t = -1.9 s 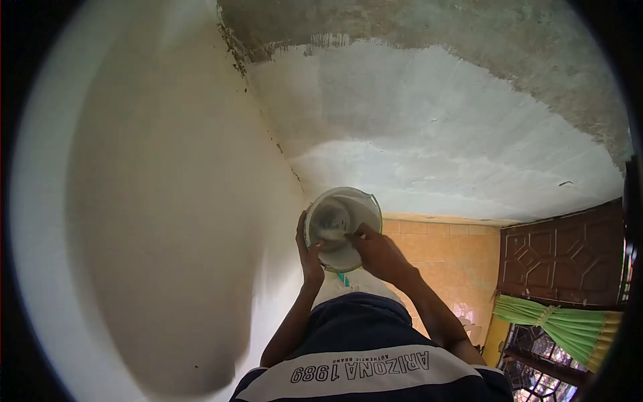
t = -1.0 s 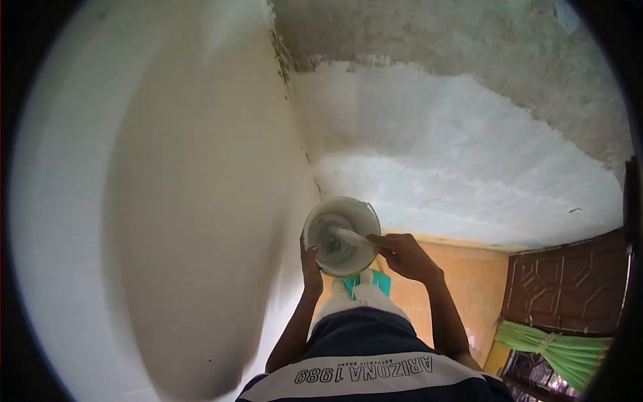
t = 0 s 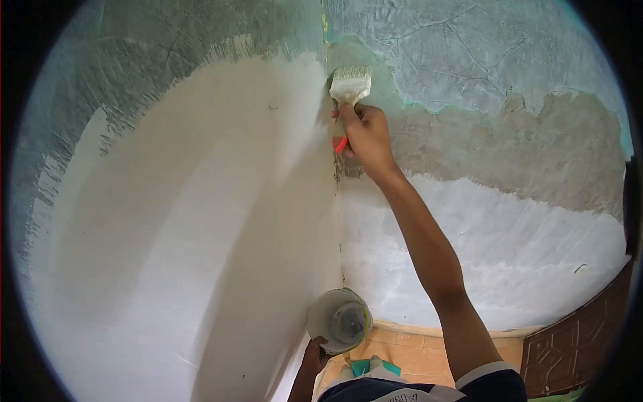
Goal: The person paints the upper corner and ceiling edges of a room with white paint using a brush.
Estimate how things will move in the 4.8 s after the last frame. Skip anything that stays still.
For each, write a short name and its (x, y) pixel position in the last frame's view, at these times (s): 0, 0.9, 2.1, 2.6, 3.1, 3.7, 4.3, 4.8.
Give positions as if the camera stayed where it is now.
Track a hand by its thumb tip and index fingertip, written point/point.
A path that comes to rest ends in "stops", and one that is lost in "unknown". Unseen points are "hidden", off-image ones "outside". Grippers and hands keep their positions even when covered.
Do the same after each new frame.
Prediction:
small plastic paint bucket: (339, 321) (341, 322) (351, 314) (350, 300) stops
paintbrush with red-tipped handle: (348, 100) (348, 118) (366, 107) (355, 109) (350, 140) (341, 165) (343, 173) (346, 130)
left hand: (325, 341)/(329, 331) (337, 341)/(333, 331) (342, 332)/(339, 323) (337, 315)/(336, 307) (331, 318)/(328, 306) stops
right hand: (342, 106)/(335, 123) (342, 122)/(333, 129) (373, 123)/(365, 135) (352, 106)/(347, 123) (347, 133)/(336, 141) (339, 158)/(328, 169) (339, 168)/(330, 177) (339, 128)/(333, 139)

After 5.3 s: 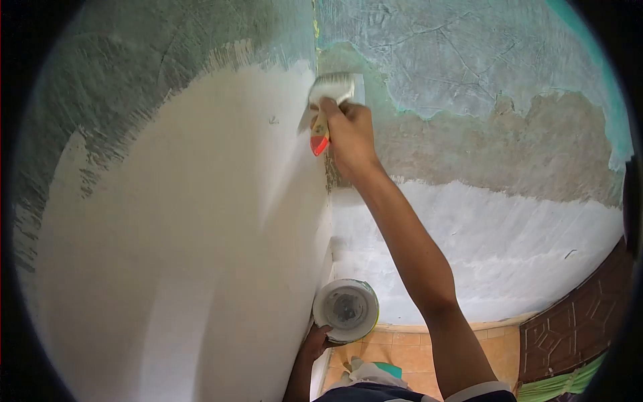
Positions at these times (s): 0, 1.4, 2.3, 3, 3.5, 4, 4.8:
paintbrush with red-tipped handle: (328, 106) (341, 168) (330, 117) (332, 119) (348, 129) (344, 152) (334, 98)
right hand: (325, 100)/(316, 110) (339, 160)/(327, 167) (327, 110)/(316, 122) (331, 111)/(318, 122) (343, 127)/(334, 144) (343, 163)/(344, 179) (350, 129)/(352, 125)

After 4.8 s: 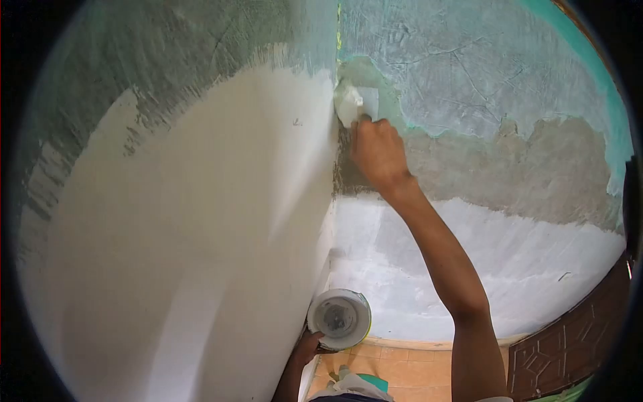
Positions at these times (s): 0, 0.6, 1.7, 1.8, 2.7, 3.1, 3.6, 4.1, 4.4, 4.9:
small plastic paint bucket: (339, 320) (339, 319) (340, 319) (339, 320) (339, 319) (345, 331) (341, 325) (341, 327) (339, 331) (338, 333)
paintbrush with red-tipped handle: (351, 109) (352, 99) (356, 114) (358, 79) (356, 112) (377, 81) (379, 104) (363, 123) (403, 69) (367, 83)
left hand: (325, 335)/(321, 323) (326, 333)/(321, 321) (326, 334)/(324, 324) (326, 334)/(323, 324) (325, 332)/(321, 321) (329, 338)/(325, 329) (332, 340)/(327, 336) (336, 346)/(333, 344) (338, 351)/(334, 347) (338, 353)/(333, 350)
right hand: (363, 139)/(365, 135) (370, 120)/(372, 121) (373, 131)/(383, 134) (372, 95)/(381, 102) (371, 127)/(373, 126) (394, 101)/(386, 95) (395, 118)/(388, 119) (379, 130)/(376, 131) (417, 103)/(409, 79) (380, 116)/(377, 89)

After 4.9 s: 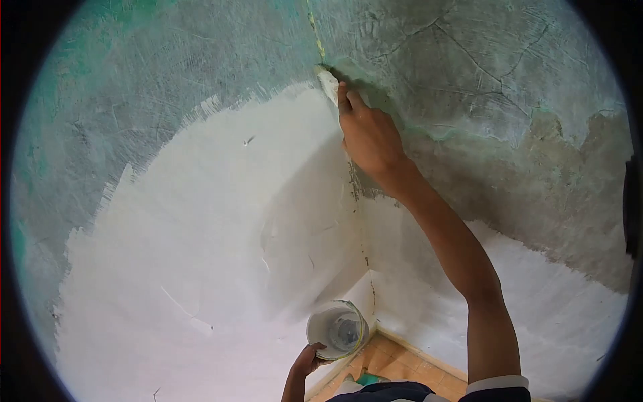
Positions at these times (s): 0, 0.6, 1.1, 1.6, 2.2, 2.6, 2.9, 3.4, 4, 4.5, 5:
small plastic paint bucket: (338, 330) (334, 333) (338, 332) (339, 331) (353, 341) (348, 346) (345, 350) (340, 353) stops
paintbrush with red-tipped handle: (333, 90) (325, 79) (332, 83) (344, 225) (345, 339) (340, 350) (338, 329) (339, 232) (339, 202) (334, 172) (335, 155)
left hand: (325, 346)/(328, 344) (323, 350)/(324, 347) (327, 349)/(328, 345) (327, 349)/(328, 341) (334, 353)/(332, 342) (329, 353)/(329, 341) (327, 356)/(328, 345) (320, 363)/(324, 349) stops
right hand: (355, 122)/(348, 93) (353, 114)/(338, 83) (371, 108)/(348, 76) (371, 244)/(360, 226) (359, 346)/(352, 341) (350, 357)/(346, 351) (349, 342)/(351, 328) (328, 247)/(334, 235) (333, 197)/(330, 203) (325, 174)/(326, 177) (324, 159)/(325, 167)

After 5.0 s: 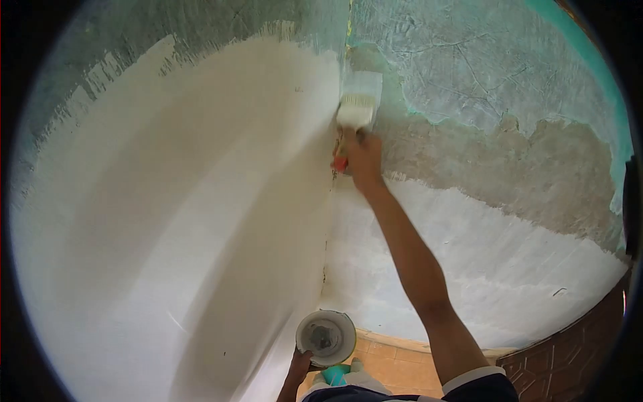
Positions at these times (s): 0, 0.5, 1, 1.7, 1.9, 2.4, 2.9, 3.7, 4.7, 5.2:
small plastic paint bucket: (325, 338) (326, 338) (334, 339) (330, 338) (330, 337) (327, 335) (345, 338) (367, 321) (370, 322) (369, 330)
paintbrush with red-tipped handle: (353, 125) (353, 133) (358, 140) (349, 157) (351, 124) (348, 256) (345, 335) (377, 320) (378, 325) (381, 329)
left hand: (310, 353)/(308, 341) (311, 354)/(308, 339) (319, 353)/(314, 341) (313, 354)/(309, 340) (316, 352)/(313, 340) (311, 350)/(303, 336) (327, 349)/(321, 338) (361, 323)/(355, 313) (374, 337)/(368, 326) (374, 337)/(374, 324)
right hand: (346, 126)/(338, 136) (346, 134)/(337, 143) (352, 141)/(343, 147) (344, 156)/(337, 168) (347, 125)/(337, 132) (348, 260)/(341, 266) (357, 338)/(361, 341) (388, 323)/(385, 317) (391, 319)/(388, 312) (390, 326)/(386, 323)

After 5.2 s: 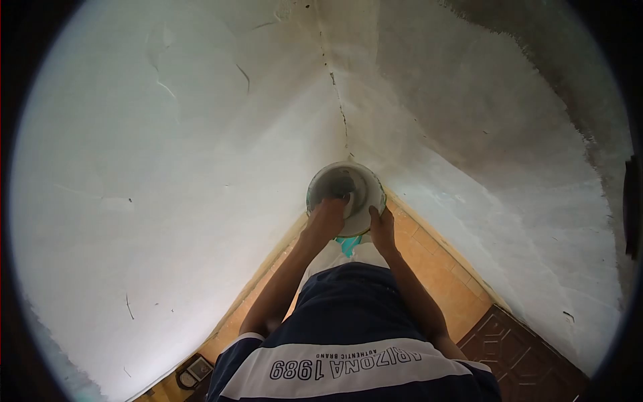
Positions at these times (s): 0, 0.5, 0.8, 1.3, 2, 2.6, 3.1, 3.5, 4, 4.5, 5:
small plastic paint bucket: (346, 199) (357, 197) (375, 179) (387, 171) (383, 181) (372, 177) (376, 175) (379, 174) (379, 170) (375, 166) (381, 171)
paintbrush with red-tipped handle: (348, 206) (355, 208) (332, 141) hidden outside hidden (301, 2) hidden hidden hidden hidden
left hand: (339, 212)/(349, 195) (338, 215)/(346, 195) (316, 167)/(311, 132) outside outside unknown
right hand: (371, 207)/(372, 199) (383, 205)/(387, 192) (399, 195)/(396, 187) (410, 192)/(406, 182) (403, 204)/(399, 197) (396, 196)/(394, 187) (395, 197)/(393, 188) (396, 198)/(395, 187) (397, 194)/(396, 184) (395, 187)/(395, 176) (400, 190)/(401, 180)

